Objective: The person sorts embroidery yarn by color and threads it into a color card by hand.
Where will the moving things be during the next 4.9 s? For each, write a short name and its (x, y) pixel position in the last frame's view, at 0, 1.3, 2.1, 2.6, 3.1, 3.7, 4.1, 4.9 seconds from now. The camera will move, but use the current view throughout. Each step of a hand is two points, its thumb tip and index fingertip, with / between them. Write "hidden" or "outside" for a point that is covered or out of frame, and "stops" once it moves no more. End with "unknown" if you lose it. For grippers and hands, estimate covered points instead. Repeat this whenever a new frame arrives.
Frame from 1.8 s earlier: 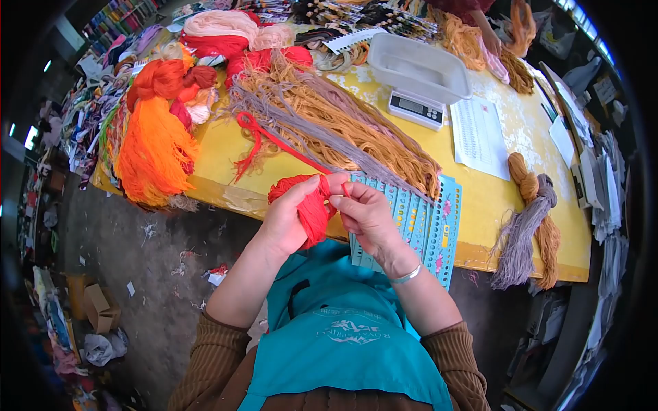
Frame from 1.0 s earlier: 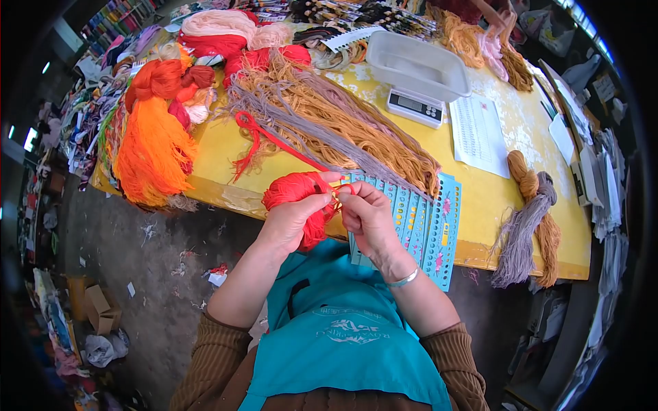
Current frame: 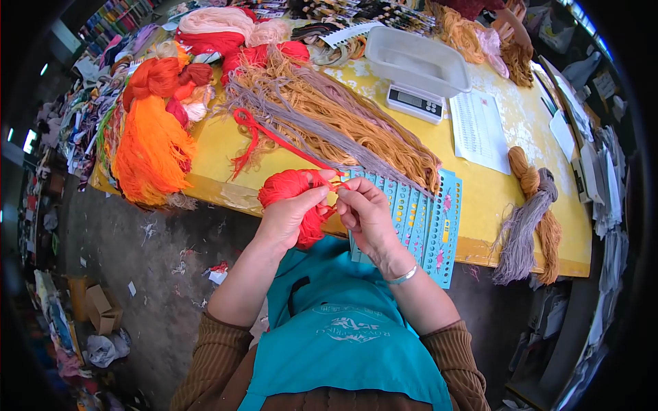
large red yarn skein: (298, 201) (306, 205) (303, 204) (237, 214) (167, 252) (288, 201) (306, 195) (309, 189)
thin bunch of red strands: hidden hidden hidden (316, 195) (501, 161) (443, 187) stops
left hand: (323, 188)/(330, 175) (314, 177)/(336, 172) (322, 181)/(337, 173) (198, 176)/(213, 174) (103, 239)/(106, 244) (329, 196)/(341, 181) (350, 179)/(350, 186) (352, 175)/(354, 173)
right hand: (344, 191)/(345, 192) (329, 191)/(325, 187) (339, 190)/(339, 190) (363, 165)/(356, 176) (592, 170)/(592, 166) (363, 198)/(354, 171) (358, 189)/(357, 179) (365, 175)/(365, 171)

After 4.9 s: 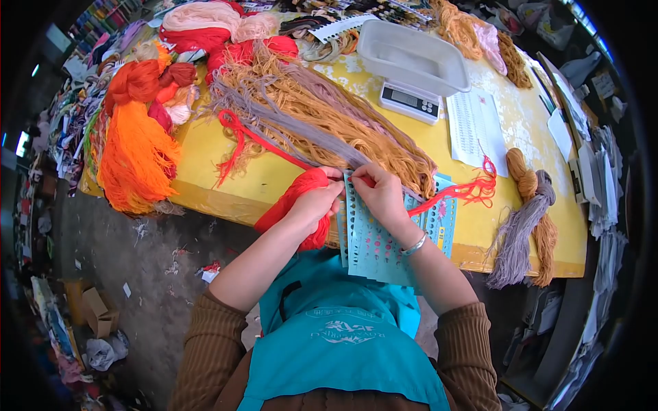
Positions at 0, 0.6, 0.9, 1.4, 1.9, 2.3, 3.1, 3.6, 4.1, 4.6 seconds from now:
large red yarn skein: (297, 197) (286, 195) (294, 193) (306, 190) (236, 203) (265, 190) (220, 179) (266, 202) (293, 223) (293, 217)
thin bunch of red strands: (437, 197) (438, 200) (442, 200) (445, 200) (272, 177) (289, 172) (275, 146) (263, 148) stops
left hand: (342, 182)/(345, 179) (320, 177)/(322, 177) (338, 182)/(342, 189) (354, 182)/(352, 185) (217, 150)/(223, 159) (301, 183)/(295, 173) (240, 106)/(240, 104) (256, 156)/(299, 149) (301, 189)/(335, 186) (319, 200)/(330, 185)
right hand: (356, 182)/(357, 177) (352, 185)/(356, 179) (347, 185)/(357, 176) (348, 176)/(353, 172) (348, 180)/(355, 175) (348, 186)/(349, 179) (345, 190)/(352, 177) (337, 187)/(340, 178) (344, 203)/(340, 206) (338, 209)/(336, 212)

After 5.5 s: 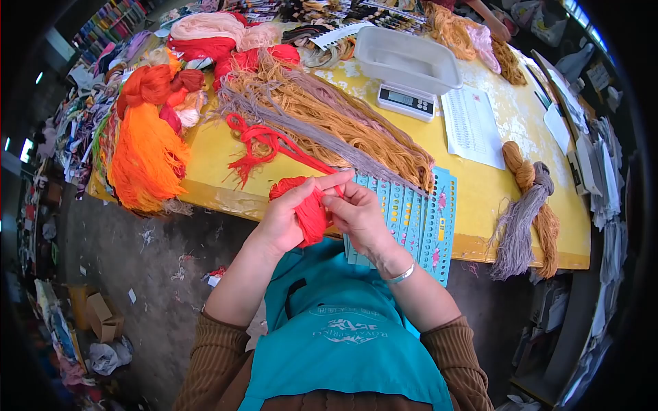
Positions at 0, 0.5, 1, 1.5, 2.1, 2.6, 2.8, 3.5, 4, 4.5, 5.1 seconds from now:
large red yarn skein: (307, 211) (301, 207) (300, 207) (297, 205) (300, 205) (298, 205) (298, 205) (255, 217) (199, 250) (170, 242) (308, 195)
thin bunch of red strands: hidden hidden hidden hidden hidden hidden hidden (314, 195) (438, 181) (510, 197) (448, 193)
left hand: (309, 175)/(346, 175) (323, 196)/(332, 178) (319, 198)/(330, 179) (309, 197)/(328, 180) (314, 195)/(329, 180) (313, 193)/(328, 178) (314, 194)/(329, 178) (245, 203)/(252, 206) (112, 247)/(113, 248) (193, 211)/(207, 198) (360, 184)/(358, 186)
right hand: (326, 199)/(326, 196) (337, 201)/(342, 199) (337, 198)/(338, 199) (336, 197)/(331, 199) (325, 204)/(326, 199) (331, 193)/(332, 195) (334, 190)/(336, 193) (337, 181)/(333, 187) (558, 136)/(560, 144) (509, 149)/(504, 141) (367, 201)/(360, 173)

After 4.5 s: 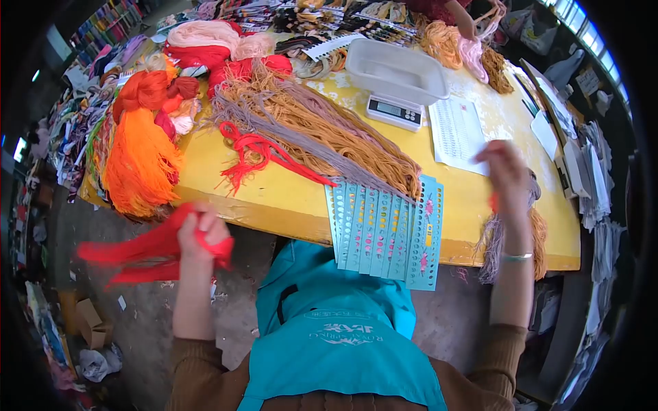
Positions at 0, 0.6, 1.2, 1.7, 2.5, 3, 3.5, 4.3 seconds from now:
large red yarn skein: (164, 245) (299, 201) (296, 198) (304, 195) (291, 195) (301, 194) (277, 214) (274, 195)
thin bunch of red strands: (495, 200) (436, 196) (435, 196) (436, 195) (435, 201) (437, 201) (315, 171) (314, 184)
left hand: (188, 215)/(202, 203) (349, 191)/(347, 192) (335, 179)/(344, 188) (348, 186)/(350, 184) (328, 179)/(330, 184) (353, 183)/(356, 189) (276, 154)/(276, 162) (301, 186)/(295, 185)
right hand: (492, 155)/(488, 147) (356, 207)/(350, 180) (361, 185)/(362, 184) (361, 188)/(363, 186) (355, 190)/(359, 187) (352, 177)/(359, 180) (352, 179)/(358, 181) (355, 192)/(356, 189)

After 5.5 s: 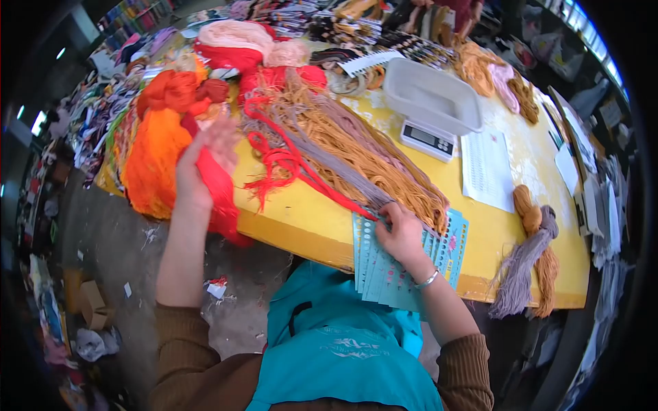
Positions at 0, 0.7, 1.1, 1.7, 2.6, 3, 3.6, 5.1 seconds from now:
large red yarn skein: (217, 187) (304, 246) (306, 236) (307, 237) (297, 233) (320, 237) (317, 237) (317, 241)
fanned turquoise color cards: (407, 256) (417, 270) stops
left hand: (201, 132)/(222, 118) (316, 223)/(351, 210) (326, 224)/(343, 214) (328, 227)/(342, 220) (306, 203)/(330, 197) (326, 204)/(353, 200) (330, 209)/(356, 208) (336, 223)/(358, 214)
right hand: (383, 222)/(385, 214) (334, 237)/(332, 232) (351, 231)/(349, 231) (368, 226)/(366, 226) (391, 201)/(383, 200) (347, 219)/(343, 218) (348, 224)/(350, 226) (357, 233)/(363, 232)

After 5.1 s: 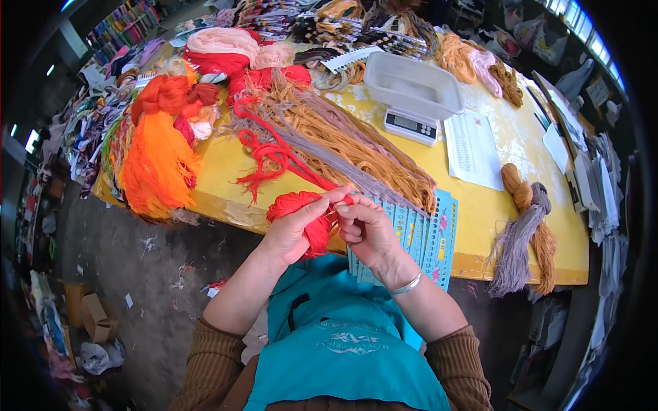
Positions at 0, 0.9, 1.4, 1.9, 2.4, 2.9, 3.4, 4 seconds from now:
large red yarn skein: (305, 219) (236, 247) (176, 235) (329, 213) (324, 209) (332, 210) stops
thin bunch of red strands: hidden (437, 201) (504, 214) (463, 222) stops
left hand: (323, 199)/(344, 192) (119, 221)/(120, 228) (190, 201)/(210, 176) (381, 212)/(375, 217) (365, 196)/(369, 203) (377, 206)/(378, 201) (372, 201)/(370, 207) (379, 198)/(378, 215)
right hand: (344, 209)/(349, 207) (550, 156)/(549, 162) (517, 176)/(513, 167) (385, 225)/(382, 193) (387, 202)/(387, 200) (390, 204)/(390, 202) (384, 207)/(385, 202) (378, 204)/(385, 201)

